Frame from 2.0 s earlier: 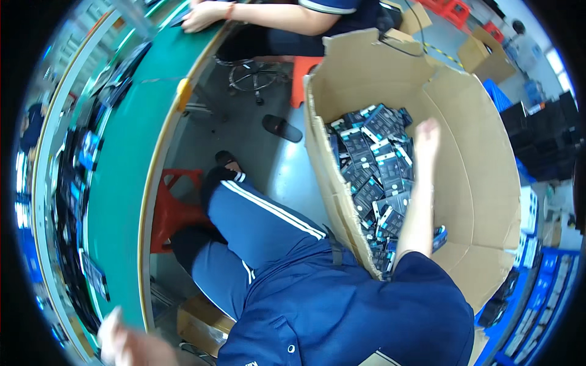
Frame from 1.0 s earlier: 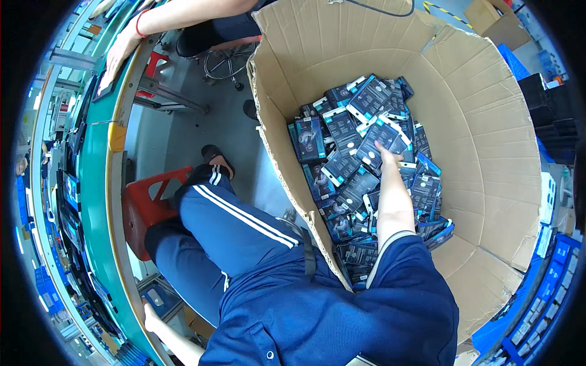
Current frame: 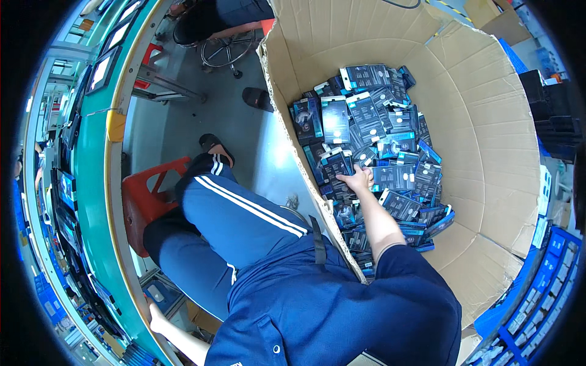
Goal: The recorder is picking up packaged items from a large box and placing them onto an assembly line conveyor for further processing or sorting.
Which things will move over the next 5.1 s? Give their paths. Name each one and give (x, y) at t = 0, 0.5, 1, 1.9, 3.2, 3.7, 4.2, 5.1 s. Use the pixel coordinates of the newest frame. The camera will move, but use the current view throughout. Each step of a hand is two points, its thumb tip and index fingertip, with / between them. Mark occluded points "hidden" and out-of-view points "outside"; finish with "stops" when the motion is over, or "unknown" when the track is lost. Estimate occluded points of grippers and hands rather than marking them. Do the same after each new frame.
bunch of black-and-blue packages: (346, 169) (365, 146) (352, 127) (341, 141) (329, 141) (374, 110) (77, 218) hidden
right hand: (336, 180)/(353, 168) (360, 153)/(371, 140) (355, 133)/(383, 130) (341, 151)/(360, 134) (323, 153)/(331, 144) (360, 137)/(381, 121) (91, 211)/(58, 202) (428, 105)/(452, 94)

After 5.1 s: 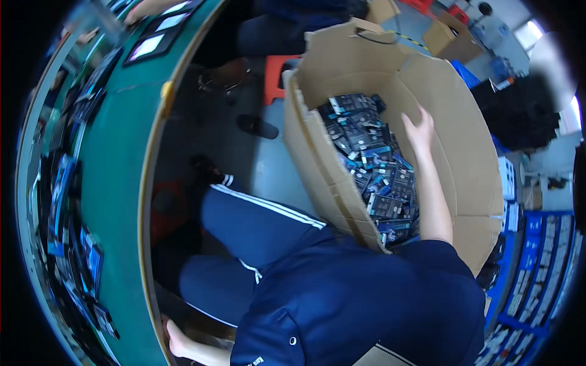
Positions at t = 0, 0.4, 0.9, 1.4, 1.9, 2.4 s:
large cardboard carton: (396, 146) (390, 154) (393, 155) (429, 191) (431, 198) (437, 204)
right hand: (403, 116)/(418, 107) (488, 172)/(508, 168) (489, 187)/(494, 200) (530, 224)/(526, 252) (534, 252)/(519, 275) (533, 264)/(520, 274)

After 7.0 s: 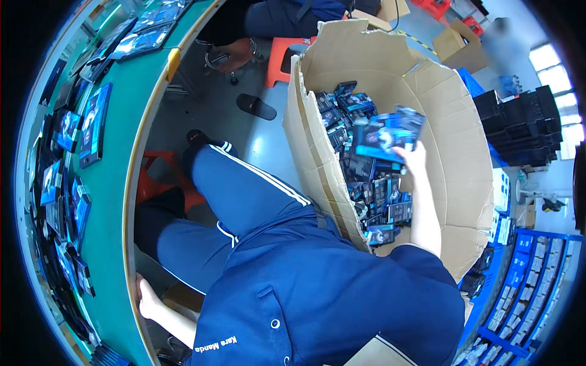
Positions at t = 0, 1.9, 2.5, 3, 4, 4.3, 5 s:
black-and-blue retail box: hidden (50, 181) (103, 247) (86, 269) (81, 256) (92, 242) (73, 226)
black tray with foil pouch: hidden (142, 44) (128, 108) (103, 185) (77, 184) (69, 186) hidden
right hand: (393, 150)/(404, 142) (145, 58)/(156, 43) (130, 94)/(134, 54) (93, 171)/(92, 147) (61, 156)/(54, 122) (68, 178)/(45, 143) (64, 221)/(56, 211)

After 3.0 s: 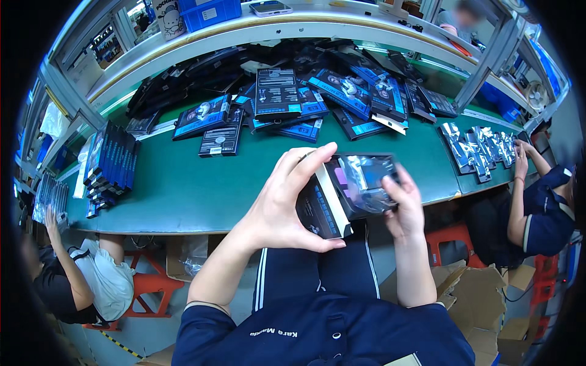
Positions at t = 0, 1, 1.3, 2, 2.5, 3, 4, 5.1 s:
black-and-blue retail box: (320, 203) (316, 185) (331, 199) (332, 163) (318, 186) (230, 195) stops
black tray with foil pouch: (368, 183) (381, 165) (393, 169) hidden hidden hidden hidden hidden
black-and-blue retail box: (386, 96) (386, 96) (386, 96) (386, 96) (386, 96) (374, 119) (330, 185) (354, 152)
black tray with foil pouch: (457, 148) (457, 148) (457, 148) (457, 148) (457, 148) (457, 148) (405, 183) hidden
left hand: (336, 238)/(333, 142) (340, 217)/(333, 114) (355, 218)/(356, 131) (329, 145)/(308, 130) (334, 236)/(329, 165) (298, 205)/(277, 158) (350, 206)/(348, 153) (374, 198)/(301, 121)
right hand: (389, 178)/(391, 157) (412, 149)/(422, 118) (401, 168)/(418, 120) (356, 160)/(367, 149) (344, 154)/(352, 129) (385, 151)/(382, 141) (430, 179)/(444, 165) (373, 184)/(378, 170)

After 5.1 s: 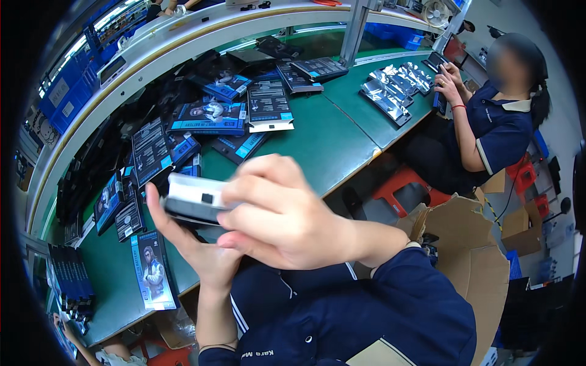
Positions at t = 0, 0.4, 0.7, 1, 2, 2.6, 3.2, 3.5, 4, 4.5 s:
black-and-blue retail box: (197, 203) (196, 207) (187, 208) (184, 220) (145, 276) stops
black-and-blue retail box: (151, 151) (151, 151) (151, 151) (151, 151) (232, 213) (259, 214) (229, 248) (232, 237) (197, 223) (200, 224)
black tray with foil pouch: (385, 102) (385, 102) (385, 102) (385, 102) (379, 103) (314, 172) (289, 187) (244, 202) hidden hidden
left hand: (255, 228)/(151, 190) (166, 211)/(144, 197) (168, 212)/(156, 217) (215, 243)/(167, 192) (255, 241)/(237, 204) (285, 244)/(238, 168) (270, 265)/(198, 185) (278, 242)/(152, 185) (179, 230)/(155, 219) (184, 242)/(154, 224)
right hand: (234, 224)/(226, 211) (206, 210)/(204, 195) (198, 200)/(206, 189) (206, 217)/(227, 183) (382, 111)/(388, 115) (334, 162)/(337, 133) (327, 170)/(338, 98) (245, 210)/(246, 156) (215, 201)/(209, 180) (211, 228)/(217, 200)

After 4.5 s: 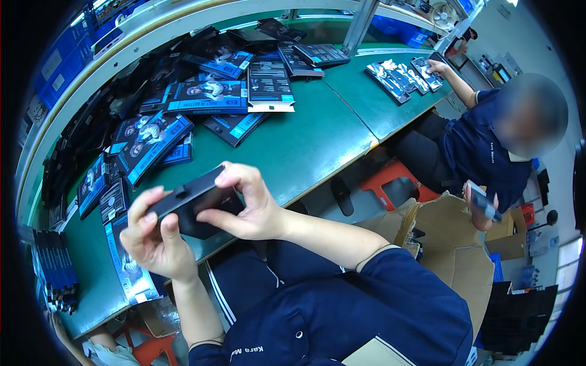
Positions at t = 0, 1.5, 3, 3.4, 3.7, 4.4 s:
black-and-blue retail box: (194, 203) (128, 255) stops
black-and-blue retail box: (209, 95) (234, 198) (227, 231) (231, 183) (209, 191) (204, 200)
black tray with foil pouch: (388, 83) (379, 84) (279, 160) hidden hidden hidden
left hand: (176, 222)/(145, 201) (269, 222)/(237, 175) (270, 248)/(191, 158) (282, 215)/(189, 148) (252, 214)/(165, 189) (176, 208)/(162, 207)
right hand: (205, 208)/(216, 178) (381, 92)/(389, 99) (321, 151)/(336, 95) (245, 195)/(246, 129) (221, 187)/(211, 185) (217, 204)/(229, 186)

